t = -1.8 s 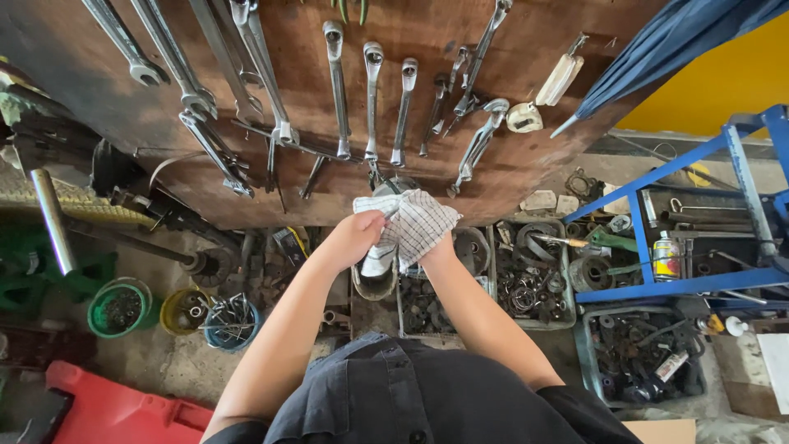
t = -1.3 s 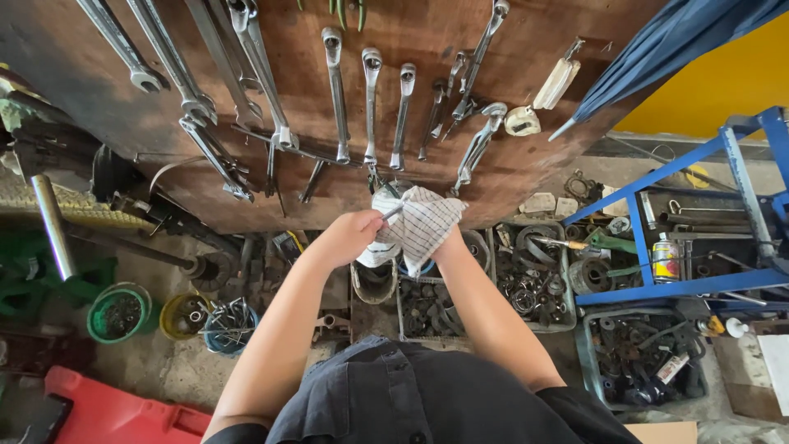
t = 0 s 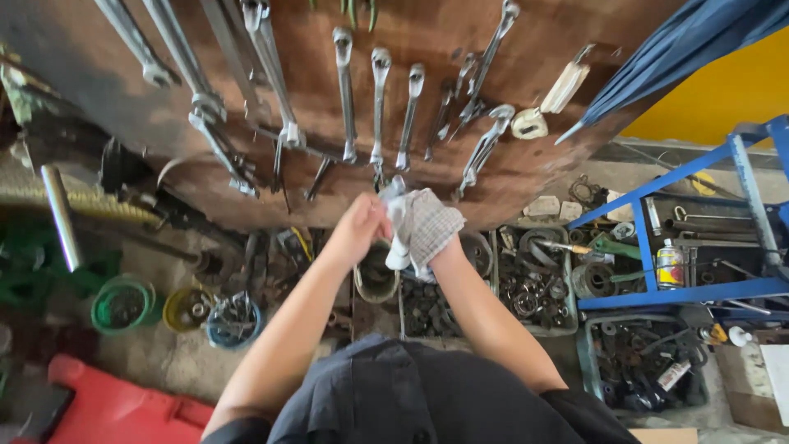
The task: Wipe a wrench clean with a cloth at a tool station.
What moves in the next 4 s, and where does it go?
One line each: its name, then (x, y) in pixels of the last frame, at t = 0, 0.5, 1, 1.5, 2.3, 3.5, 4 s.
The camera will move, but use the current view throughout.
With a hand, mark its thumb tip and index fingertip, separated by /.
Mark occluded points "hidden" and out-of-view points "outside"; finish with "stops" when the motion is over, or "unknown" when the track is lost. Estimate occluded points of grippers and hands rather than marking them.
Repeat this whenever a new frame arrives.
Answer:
white checked cloth: (420, 228) (408, 227) (404, 236) (437, 216) (419, 200) (416, 228) (422, 228)
small silver combination wrench: hidden (375, 210) (368, 208) (368, 192) (380, 194) (378, 207) (376, 201)
left hand: (380, 209)/(384, 210) (382, 209)/(380, 205) (371, 203)/(371, 206) (347, 191)/(351, 196) (378, 193)/(381, 194) (367, 204)/(367, 206) (367, 193)/(367, 192)
right hand: (394, 220)/(395, 216) (384, 210)/(388, 212) (392, 213)/(394, 213) (448, 180)/(446, 176) (419, 161)/(408, 163) (395, 210)/(394, 217) (406, 215)/(409, 216)

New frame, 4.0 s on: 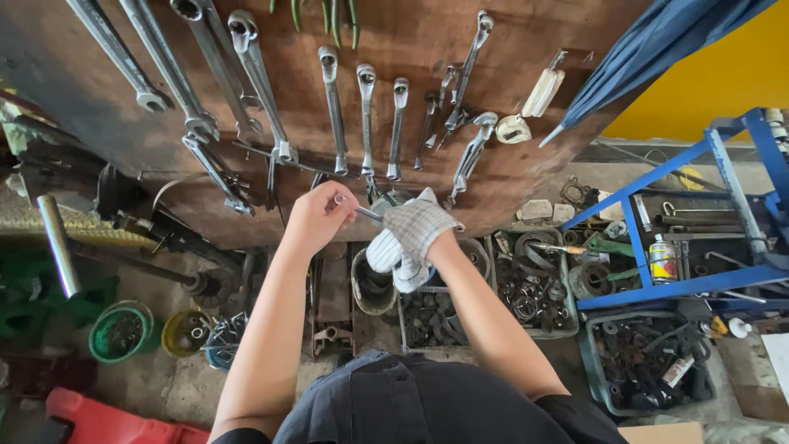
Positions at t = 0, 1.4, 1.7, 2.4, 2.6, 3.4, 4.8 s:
white checked cloth: (411, 236) (418, 243) (559, 60) (546, 20) (552, 23) (430, 213) (558, 33)
small silver combination wrench: (362, 211) (399, 192) (389, 194) (371, 197) (368, 196) (377, 165) hidden
left hand: (353, 203)/(353, 203) (398, 180)/(405, 173) (387, 178)/(394, 172) (369, 179)/(376, 173) (367, 179)/(375, 173) (377, 146)/(384, 140) (342, 164)/(353, 161)
right hand: (393, 223)/(397, 224) (420, 216)/(419, 214) outside/(574, 28) outside outside (423, 182)/(426, 189) outside

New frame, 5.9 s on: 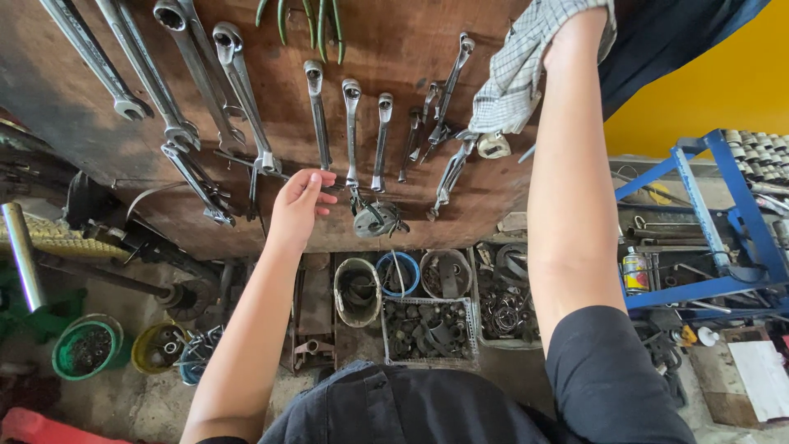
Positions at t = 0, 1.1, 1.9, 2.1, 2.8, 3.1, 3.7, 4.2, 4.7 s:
white checked cloth: (524, 62) (384, 237) (382, 229) (381, 236) (377, 222) (374, 235) (379, 216) (370, 228) (372, 237)
left hand: (316, 176)/(331, 176) (350, 210)/(362, 196) (350, 224)/(342, 214) (346, 224)/(346, 215) (348, 210)/(347, 202) (350, 210)/(346, 201) (349, 210)/(343, 204) (353, 211)/(353, 214) (350, 218)/(352, 215)
right hand: outside (375, 219)/(365, 213) (361, 227)/(363, 222) (355, 215)/(361, 223) (371, 199)/(367, 200) (377, 200)/(369, 197) (353, 216)/(367, 209) (362, 207)/(363, 203) (374, 193)/(366, 197)

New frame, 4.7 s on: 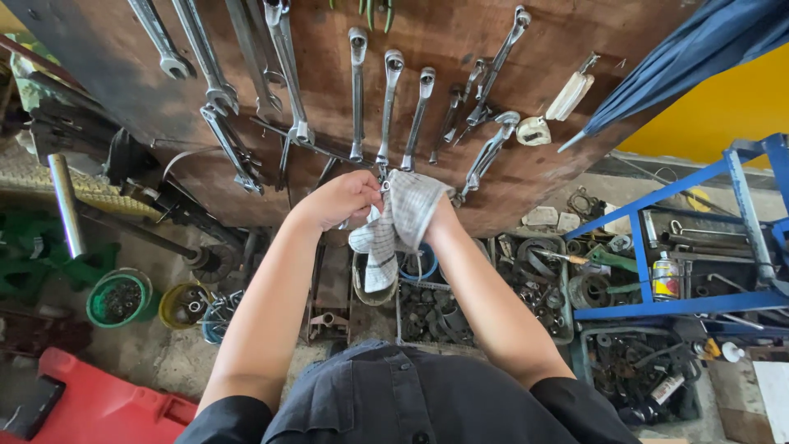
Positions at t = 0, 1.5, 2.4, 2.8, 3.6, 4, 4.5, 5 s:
white checked cloth: (397, 220) (405, 211) (402, 218) (388, 239) (405, 204) (394, 227) (401, 216) (399, 220)
small silver combination wrench: (383, 187) hidden hidden hidden (363, 180) (368, 175) stops
left hand: (377, 198)/(379, 195) (383, 199)/(386, 186) (373, 187)/(372, 181) (382, 195)/(381, 187) (351, 176)/(347, 174) (355, 168)/(351, 168) (351, 164)/(345, 165) (338, 162)/(336, 167)
right hand: (403, 174)/(395, 178) (394, 187)/(389, 174) (378, 197)/(380, 193) (383, 195)/(373, 199) (386, 201)/(385, 195) (381, 197)/(384, 195) (397, 188)/(397, 177) (401, 178)/(392, 183)

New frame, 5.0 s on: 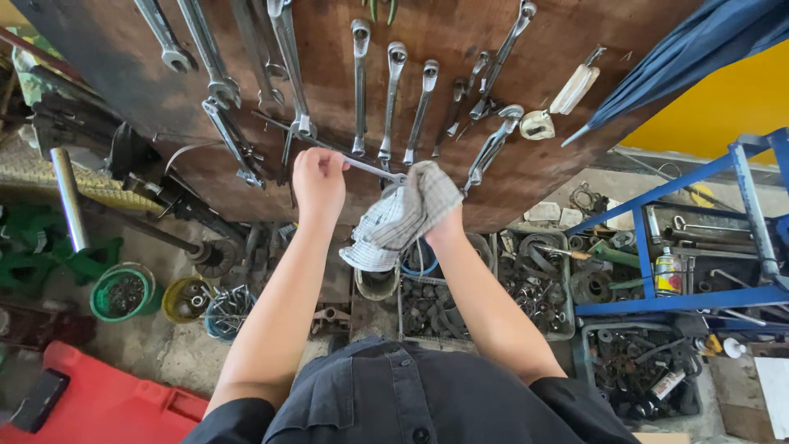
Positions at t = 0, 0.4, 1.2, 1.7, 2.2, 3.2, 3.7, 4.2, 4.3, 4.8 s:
white checked cloth: (402, 216) (419, 202) (421, 197) (413, 202) (417, 227) (413, 194) (404, 209) (410, 210) (411, 212) (426, 202)
small silver combination wrench: (370, 169) (370, 169) (395, 189) (384, 173) (365, 171) (377, 187) stops
left hand: (341, 157)/(338, 162) (344, 159)/(341, 162) (380, 201)/(379, 202) (361, 173)/(363, 175) (344, 164)/(346, 170) (368, 168)/(369, 169) (380, 191)/(373, 192) (377, 198)/(375, 200) (375, 199)/(372, 199) (369, 198)/(364, 196)
right hand: (404, 173)/(395, 178) (403, 187)/(400, 173) (417, 159)/(417, 161) (407, 167)/(409, 173) (421, 169)/(414, 177) (396, 188)/(391, 179) (386, 184)/(386, 180) (405, 175)/(406, 175) stops

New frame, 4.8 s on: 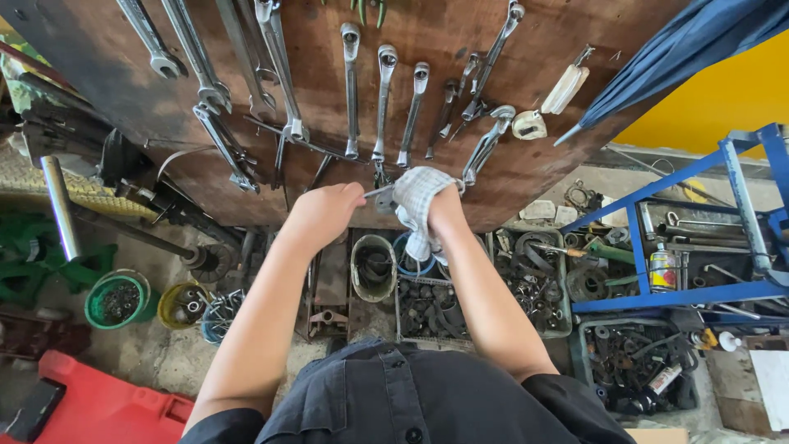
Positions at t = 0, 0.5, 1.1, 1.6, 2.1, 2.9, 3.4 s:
white checked cloth: (420, 205) (415, 204) (453, 168) hidden hidden (400, 213) (561, 46)
small silver combination wrench: (376, 191) (378, 187) (369, 184) (369, 182) (367, 183) (398, 147) outside
left hand: (363, 201)/(358, 200) (356, 188)/(355, 189) (365, 201)/(372, 199) (366, 193)/(371, 191) (364, 194)/(369, 191) (401, 165)/(401, 158) (368, 171)/(375, 164)
right hand: (400, 184)/(401, 181) (406, 187)/(409, 190) (491, 111)/(481, 119) unknown

